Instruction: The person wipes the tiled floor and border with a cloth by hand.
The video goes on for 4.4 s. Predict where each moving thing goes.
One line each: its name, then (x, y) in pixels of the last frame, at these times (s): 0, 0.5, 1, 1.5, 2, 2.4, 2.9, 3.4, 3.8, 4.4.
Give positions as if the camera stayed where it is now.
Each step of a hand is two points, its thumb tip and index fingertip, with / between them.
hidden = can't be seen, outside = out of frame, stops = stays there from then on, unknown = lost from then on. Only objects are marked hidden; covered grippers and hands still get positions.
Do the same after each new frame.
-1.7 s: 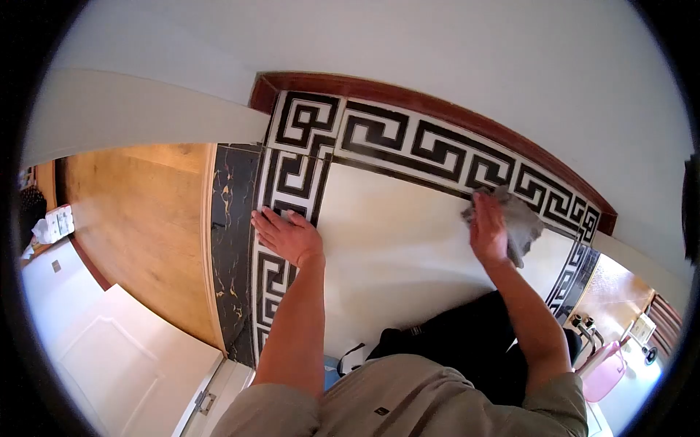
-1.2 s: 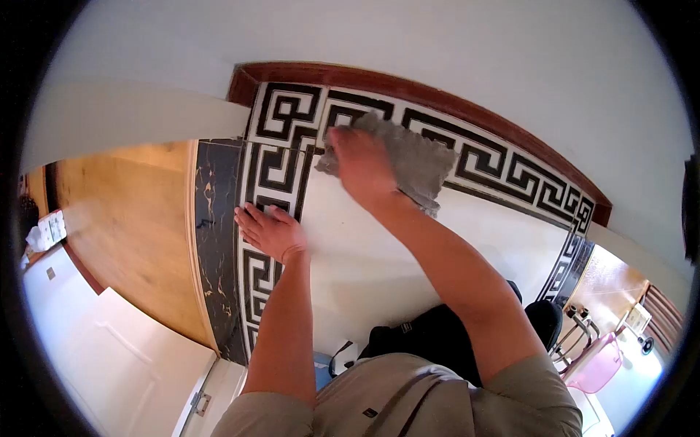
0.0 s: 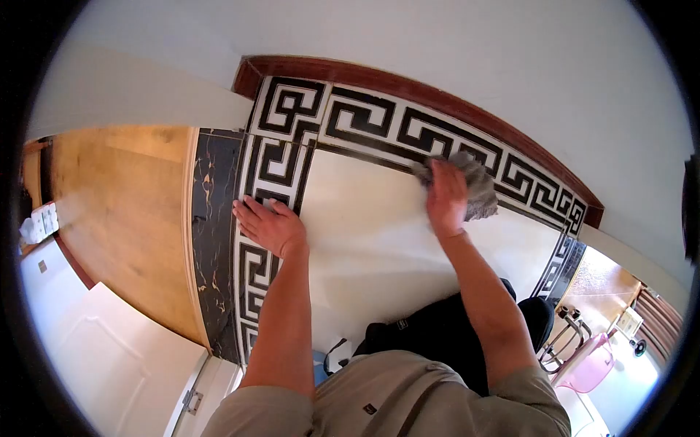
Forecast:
gray cleaning cloth: (462, 186) (399, 159) (440, 209) (441, 206) (416, 190) (421, 199) (404, 185) (408, 192) (380, 173) (395, 183)
right hand: (437, 184)/(434, 162) (370, 158)/(358, 136) (448, 202)/(451, 184) (430, 182)/(437, 176) (381, 160)/(387, 154) (419, 175)/(425, 166) (362, 156)/(368, 151) (406, 171)/(413, 166) (332, 149)/(338, 144) (378, 164)/(385, 157)

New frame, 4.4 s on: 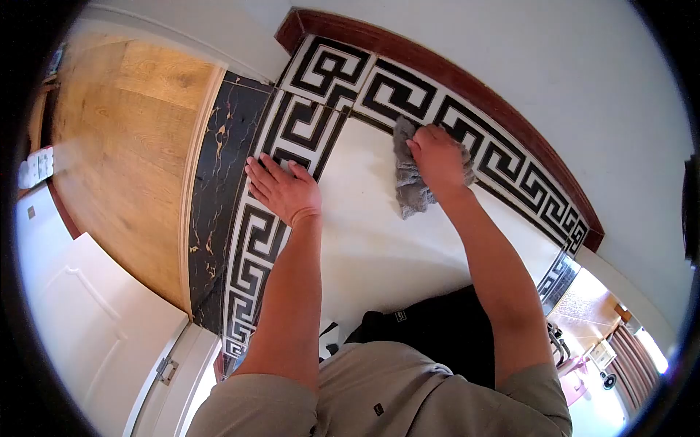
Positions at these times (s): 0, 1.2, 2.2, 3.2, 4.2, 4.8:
gray cleaning cloth: (424, 167) (389, 148) (380, 149) stops
right hand: (411, 144)/(419, 139) (353, 157)/(336, 138) (366, 145)/(352, 124) (352, 149)/(347, 125) (361, 150)/(354, 128) (360, 146)/(355, 126)

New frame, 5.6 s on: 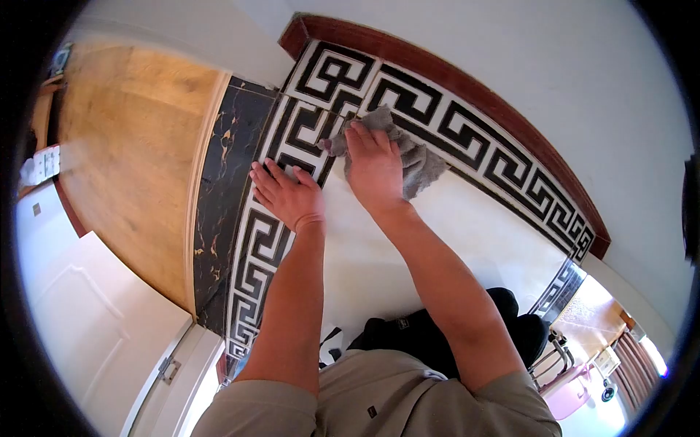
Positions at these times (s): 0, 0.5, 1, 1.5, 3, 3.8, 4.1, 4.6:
gray cleaning cloth: (387, 153) (388, 156) (388, 153) (389, 155) (499, 230) (496, 222) (491, 221) (480, 213)
right hand: (357, 154)/(352, 130) (353, 159)/(354, 136) (359, 160)/(351, 133) (370, 164)/(356, 140) (508, 235)/(509, 221) (518, 220)/(526, 210) (506, 204)/(509, 203) (479, 184)/(484, 182)

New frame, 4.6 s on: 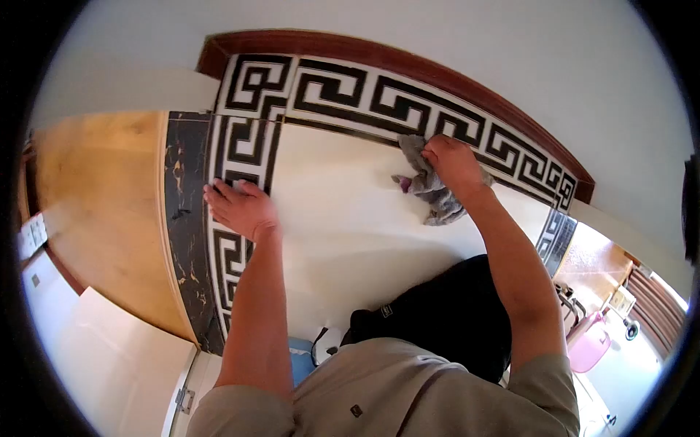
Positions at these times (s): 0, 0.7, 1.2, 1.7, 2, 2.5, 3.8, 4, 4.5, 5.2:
gray cleaning cloth: (435, 182) (380, 162) (367, 148) (391, 165) (375, 154) (386, 158) (418, 170) (417, 174) (486, 185) (460, 180)
right hand: (427, 153)/(433, 150) (383, 141)/(389, 140) (323, 127)/(331, 123) (395, 145)/(404, 144) (337, 129)/(343, 127) (386, 147)/(390, 144) (404, 152)/(398, 142) (441, 162)/(437, 158) (527, 197)/(523, 190) (502, 187)/(498, 179)

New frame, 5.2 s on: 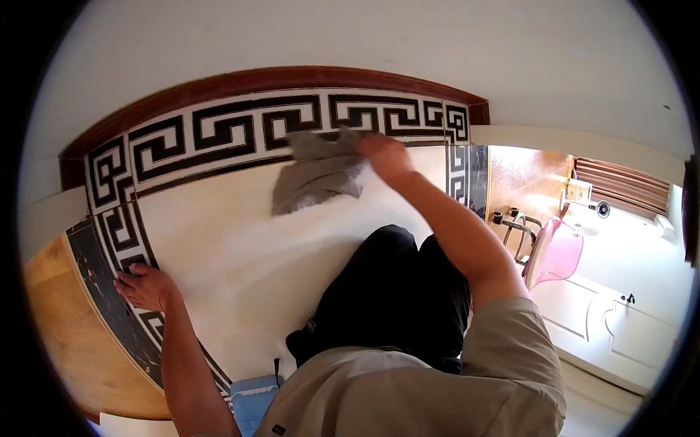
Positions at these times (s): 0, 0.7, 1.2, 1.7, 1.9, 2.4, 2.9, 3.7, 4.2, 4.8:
gray cleaning cloth: (320, 167) (344, 164) (384, 154) (304, 179) (320, 176) (376, 157) (300, 173) (251, 209) (194, 220) (377, 161)
right hand: (369, 153)/(362, 147) (364, 155)/(355, 148) (417, 148)/(412, 142) (313, 162)/(310, 157) (350, 157)/(343, 150) (403, 146)/(399, 142) (311, 163)/(302, 155) (254, 237)/(243, 215) (183, 241)/(170, 220) (384, 163)/(377, 150)

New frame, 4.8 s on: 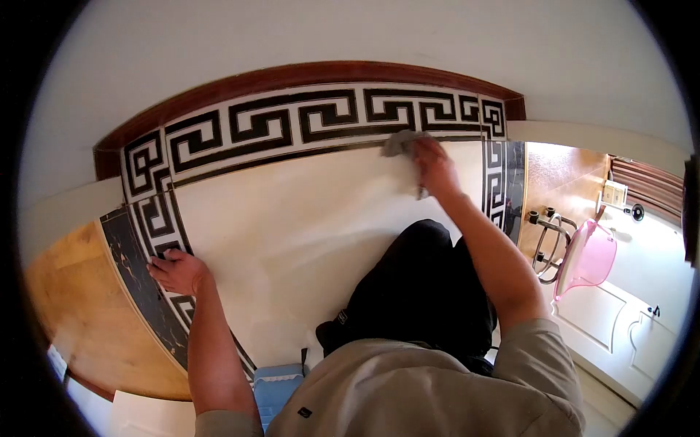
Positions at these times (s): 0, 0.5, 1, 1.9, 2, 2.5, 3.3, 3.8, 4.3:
gray cleaning cloth: (413, 155) (396, 151) (290, 162) (299, 173) (299, 172) (295, 171) (275, 166) (350, 157) (329, 157)
right hand: (420, 158)/(413, 144) (397, 154)/(394, 139) (273, 178)/(266, 166) (292, 191)/(285, 169) (290, 188)/(284, 166) (290, 184)/(284, 165) (272, 183)/(262, 169) (332, 166)/(334, 148) (323, 170)/(322, 150)

